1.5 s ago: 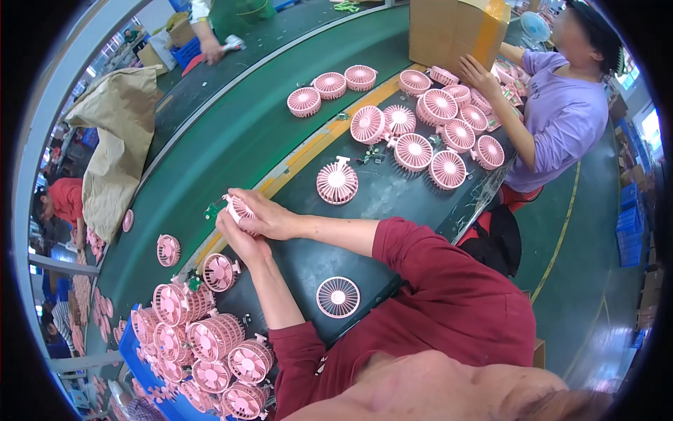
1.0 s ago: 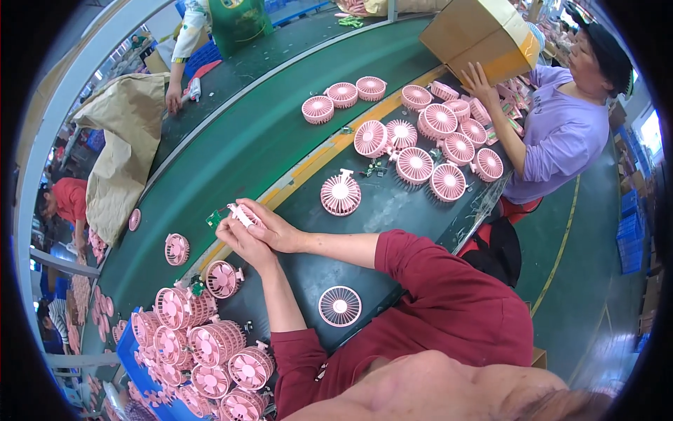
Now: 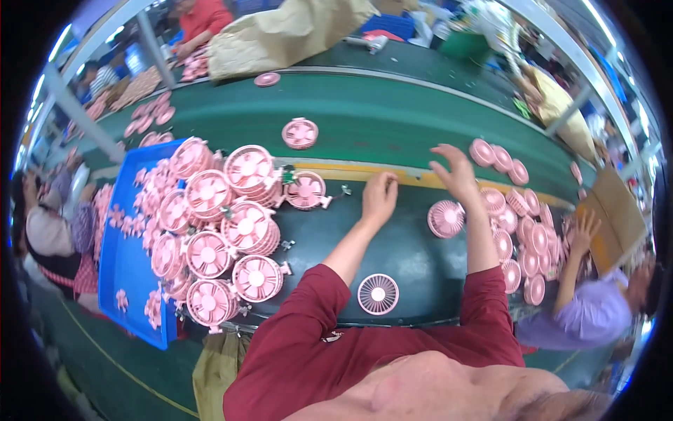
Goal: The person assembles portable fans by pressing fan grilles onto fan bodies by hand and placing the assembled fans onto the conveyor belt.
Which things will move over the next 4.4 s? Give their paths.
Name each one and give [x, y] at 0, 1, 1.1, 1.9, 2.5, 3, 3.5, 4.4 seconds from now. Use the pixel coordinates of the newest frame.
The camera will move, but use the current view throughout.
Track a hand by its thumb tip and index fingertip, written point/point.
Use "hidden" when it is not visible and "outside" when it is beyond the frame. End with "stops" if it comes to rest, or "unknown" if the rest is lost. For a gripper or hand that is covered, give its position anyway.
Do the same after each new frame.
pink fan body: [300, 133] [384, 153] [384, 164] [379, 172] [384, 179] [387, 184] [392, 184] [393, 184]
left hand: [392, 182]/[391, 179] [377, 172]/[376, 165] [371, 170]/[375, 162] [354, 161]/[376, 156] [361, 166]/[381, 161] [366, 170]/[386, 164] [372, 169]/[391, 164] [374, 170]/[391, 165]
right hand: [431, 166]/[435, 151] [377, 163]/[382, 140] [382, 174]/[386, 150] [391, 158]/[386, 150] [391, 162]/[386, 155] [393, 164]/[389, 157] [400, 163]/[396, 156] [403, 163]/[398, 156]

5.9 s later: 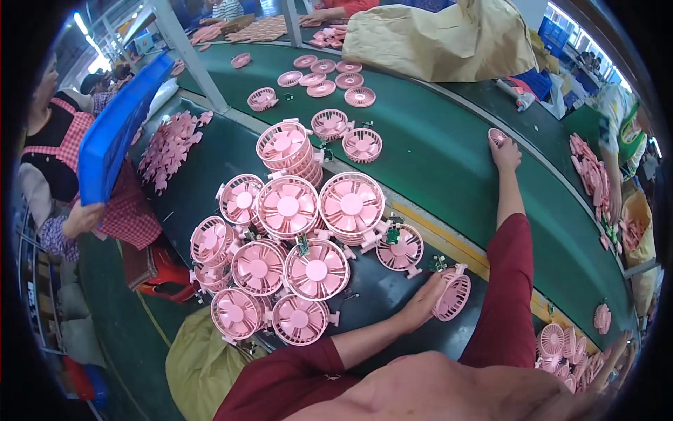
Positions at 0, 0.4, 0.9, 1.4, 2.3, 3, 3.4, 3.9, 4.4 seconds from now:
pink fan body: [451, 295] [456, 303] [450, 303] [455, 304] [451, 298] [441, 291] [450, 293] [451, 316] [452, 311]
pink fan grille: [496, 137] [505, 145] [430, 198] [375, 20] hidden hidden hidden hidden hidden
pink fan grille: [360, 97] [360, 97] [360, 97] [360, 97] [360, 97] [396, 122] [410, 143] [383, 236] [417, 269]
pink fan body: [362, 144] [362, 144] [362, 144] [362, 144] [362, 144] [362, 144] [362, 144] [449, 248] [447, 275]
left hand: [440, 280]/[453, 269] [443, 288]/[456, 277] [445, 281]/[459, 271] [454, 277]/[469, 271] [448, 274]/[463, 269] [436, 271]/[453, 265] [441, 273]/[457, 267] [458, 295]/[474, 291] [452, 281]/[474, 278]
right hand: [486, 142]/[502, 140] [494, 141]/[508, 144] [447, 190]/[454, 167] [408, 41]/[426, 22] [436, 163]/[438, 150] [399, 138]/[408, 121] [427, 155]/[431, 153] [451, 217]/[453, 219] [490, 212]/[491, 198]

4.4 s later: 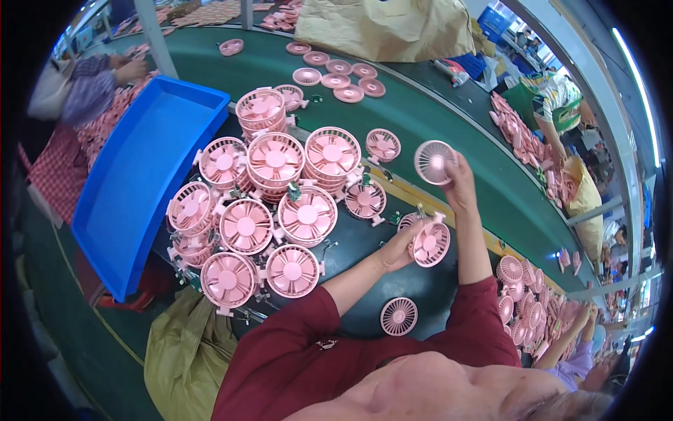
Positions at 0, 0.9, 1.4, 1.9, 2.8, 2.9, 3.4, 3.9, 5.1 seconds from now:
pink fan body: [429, 243] [419, 218] [426, 202] [525, 214] stops
pink fan grille: [434, 162] [481, 272] hidden hidden hidden hidden hidden hidden hidden
pink fan body: [383, 145] [383, 145] [383, 145] [383, 145] [404, 161] [402, 161] [391, 150] [371, 161] [396, 194]
pink fan grille: hidden hidden hidden [491, 138] [491, 138] [491, 138] [491, 138] [491, 138] [436, 169]
pink fan grille: hidden hidden hidden hidden hidden hidden hidden [418, 103] [422, 154]
left hand: [419, 223]/[436, 220] [409, 206]/[410, 194] [409, 202]/[403, 187] [407, 177]/[410, 160] [416, 150]/[418, 134] [414, 153]/[415, 141] [404, 141]/[401, 138] [382, 154]/[385, 154] [393, 174]/[394, 173]
right hand: [442, 162]/[440, 152] [419, 230]/[425, 195] [422, 196]/[427, 176] [426, 187]/[431, 179] [424, 192]/[428, 185] [423, 192]/[427, 185] [423, 191]/[427, 184] [425, 183]/[428, 175] [428, 148]/[429, 147]

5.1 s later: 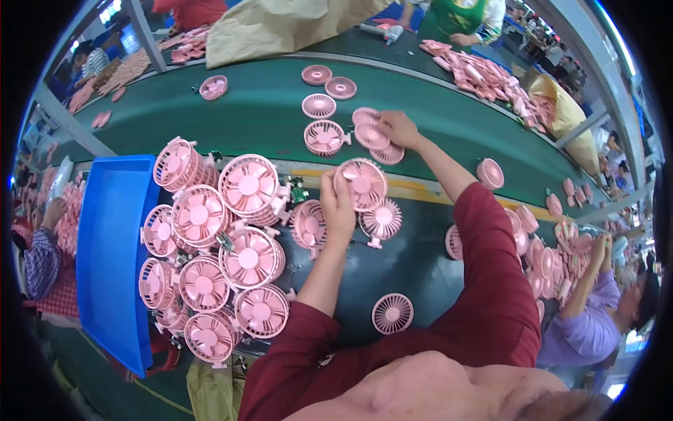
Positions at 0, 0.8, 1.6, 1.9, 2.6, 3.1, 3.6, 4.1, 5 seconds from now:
pink fan body: [361, 184] [364, 191] [347, 177] [347, 179] [334, 146] [342, 180] [332, 175] [369, 211] [379, 178]
pink fan body: [324, 137] hidden [332, 155] [336, 161] [342, 188] [349, 218] stops
pink fan grille: [387, 151] [405, 297] stops
pink fan grille: hidden [347, 146] [404, 235] [414, 257] stops
pink fan grille: [371, 135] [416, 216] stops
pink fan grille: [366, 118] hidden [426, 200] stops
pink fan grille: [319, 105] [319, 105] [319, 105] [380, 155] [386, 148] [411, 150] [401, 203] stops
pink fan grille: [317, 75] [317, 75] [317, 75] [317, 75] [317, 75] [458, 175] [493, 218] [434, 266] [423, 194]
left hand: [339, 176]/[341, 173] [335, 185]/[337, 177] [325, 173]/[328, 167] [324, 174]/[331, 170] [322, 134]/[316, 134] [334, 166]/[332, 170] [319, 168]/[330, 161] [364, 198]/[389, 192] [388, 169]/[397, 160]
right hand: [378, 124]/[379, 122] [324, 101]/[329, 79] [392, 148]/[391, 138] [373, 156]/[371, 133] [391, 140]/[391, 122] [420, 166]/[420, 151] [455, 174]/[454, 166] [389, 231]/[402, 214] [400, 201]/[410, 160]

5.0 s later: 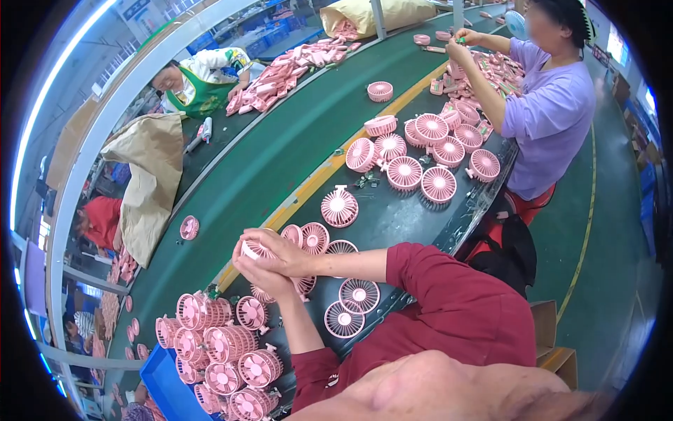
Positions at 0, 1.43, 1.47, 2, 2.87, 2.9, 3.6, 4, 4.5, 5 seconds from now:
pink fan body: [256, 253] [400, 82] [400, 82] [400, 82] hidden hidden hidden hidden hidden hidden
pink fan body: [189, 227] [215, 212] [216, 210] [245, 220] [258, 235] [258, 235] [273, 232] [403, 144] [396, 130] [396, 130]
pink fan grille: hidden [266, 247] [266, 246] [276, 215] [265, 229] [265, 230] hidden hidden hidden hidden
left hand: [236, 255]/[243, 240] [210, 212]/[209, 220] [210, 213]/[210, 221] [228, 218]/[226, 217] [242, 234]/[248, 221] [242, 235]/[247, 222] [257, 240]/[250, 230] [282, 247]/[278, 243] [328, 252]/[319, 241] [309, 273]/[285, 254]
right hand: [254, 266]/[243, 235] [272, 266]/[255, 250] [273, 268]/[256, 252] [268, 214]/[260, 204] [261, 254]/[249, 217] [261, 253]/[250, 216] [286, 216]/[283, 185] [405, 122]/[415, 105] [292, 242]/[278, 228] [283, 235]/[274, 212]

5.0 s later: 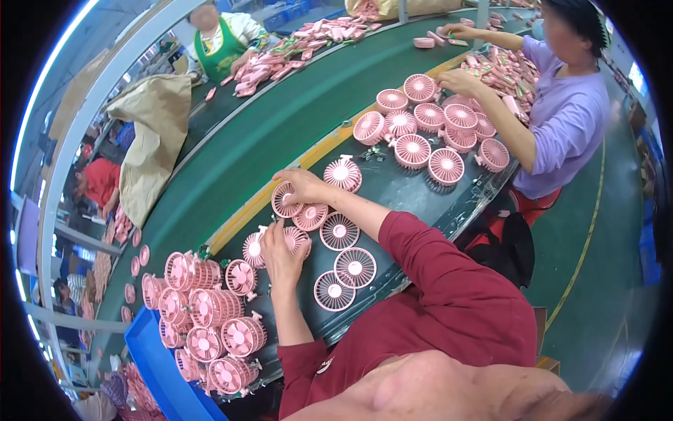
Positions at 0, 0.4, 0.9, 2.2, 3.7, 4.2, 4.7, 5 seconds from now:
pink fan body: [294, 243] [273, 249] [276, 227] [337, 132] [345, 119] stops
pink fan body: [256, 249] [256, 249] [256, 249] [256, 249] [254, 221] [283, 169] stops
pink fan grille: [310, 215] [310, 215] [310, 215] [310, 215] [260, 215] hidden hidden hidden
pink fan grille: [287, 199] [262, 185] [286, 209] hidden hidden hidden hidden hidden
left hand: [304, 243]/[283, 221] [288, 253]/[258, 230] [251, 214]/[270, 201] [264, 228]/[250, 217] [253, 216]/[259, 203] [273, 224]/[266, 211] [251, 261]/[258, 242] [248, 269]/[254, 258]
right hand: [283, 202]/[276, 179] [261, 186]/[260, 175] [286, 240]/[270, 215] [324, 134]/[327, 114] [267, 225]/[259, 199] [287, 161]/[290, 141] [317, 238]/[297, 215] [301, 225]/[288, 205]

